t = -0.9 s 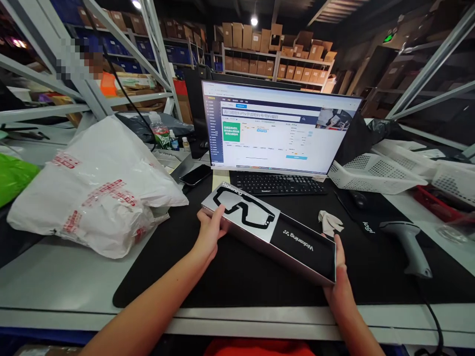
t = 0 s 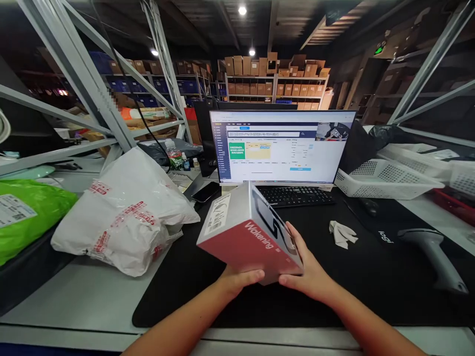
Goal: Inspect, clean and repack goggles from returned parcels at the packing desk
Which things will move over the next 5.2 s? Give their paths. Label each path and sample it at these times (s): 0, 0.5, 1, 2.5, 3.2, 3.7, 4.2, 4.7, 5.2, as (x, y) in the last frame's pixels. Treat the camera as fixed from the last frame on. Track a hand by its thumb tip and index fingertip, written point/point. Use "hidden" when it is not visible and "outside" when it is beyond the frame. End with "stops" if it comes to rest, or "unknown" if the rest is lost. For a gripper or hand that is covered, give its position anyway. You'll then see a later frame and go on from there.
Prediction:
silver goggles box sleeve: (249, 233) (267, 226) (272, 237) (301, 267) (293, 259) stops
gray barcode scanner: (433, 253) (433, 249) (395, 254) hidden (433, 239) stops
left hand: (264, 271)/(264, 254) (258, 245)/(238, 215) (254, 243)/(248, 220) (276, 282)/(284, 253) (267, 207)/(264, 197) (268, 213)/(263, 201) stops
right hand: (281, 275)/(289, 222) (423, 253)/(445, 264) (391, 253)/(397, 263) unknown

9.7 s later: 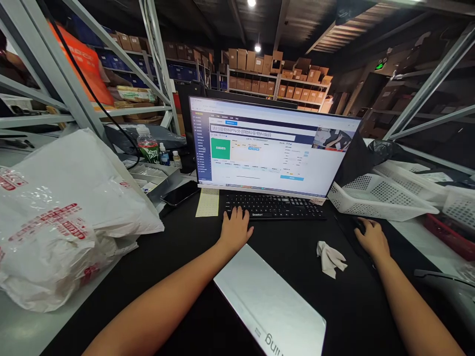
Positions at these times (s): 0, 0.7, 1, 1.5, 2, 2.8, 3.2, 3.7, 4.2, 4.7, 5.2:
right hand: (356, 227)/(359, 219) (357, 227)/(359, 220) (356, 228)/(357, 219) (355, 228)/(356, 220) (356, 228)/(358, 220) (356, 226)/(358, 219) (355, 226)/(358, 219) (357, 226)/(363, 218) (261, 211)/(260, 203) (255, 209)/(258, 202) (262, 210)/(258, 204)

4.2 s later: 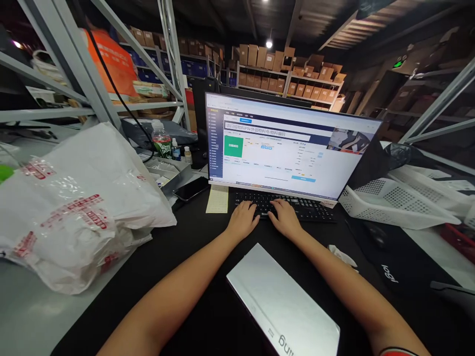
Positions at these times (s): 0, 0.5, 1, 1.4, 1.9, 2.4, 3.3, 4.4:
silver goggles box sleeve: (283, 302) (283, 302) (283, 302) (283, 302) (283, 302) (283, 302) (283, 302) (279, 317)
black computer mouse: (377, 235) (377, 235) (377, 235) (377, 235) (379, 233) (371, 233) (374, 233) (473, 309)
left hand: (257, 215)/(256, 207) (254, 211)/(244, 200) (254, 212)/(250, 204) (255, 214)/(254, 209) (255, 215)/(254, 210) (255, 216)/(255, 211) (255, 217)/(256, 212) (257, 224)/(255, 217)
right hand: (271, 211)/(270, 203) (265, 209)/(267, 201) (271, 210)/(267, 203) (269, 211)/(269, 202) (371, 232)/(376, 224) (369, 235)/(371, 225) (370, 235)/(376, 225) outside/(311, 330)

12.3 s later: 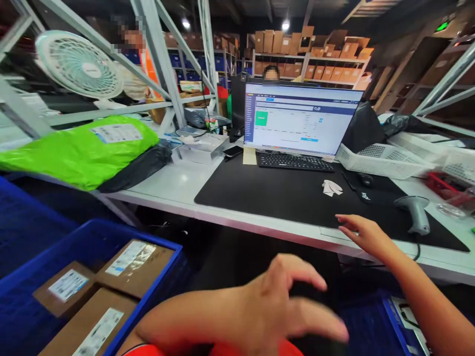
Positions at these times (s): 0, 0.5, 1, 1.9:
left hand: outside/(327, 309) (266, 193)/(263, 193) stops
right hand: (339, 227)/(333, 217) (357, 183)/(362, 177) (354, 176)/(359, 170) (355, 177)/(360, 173)

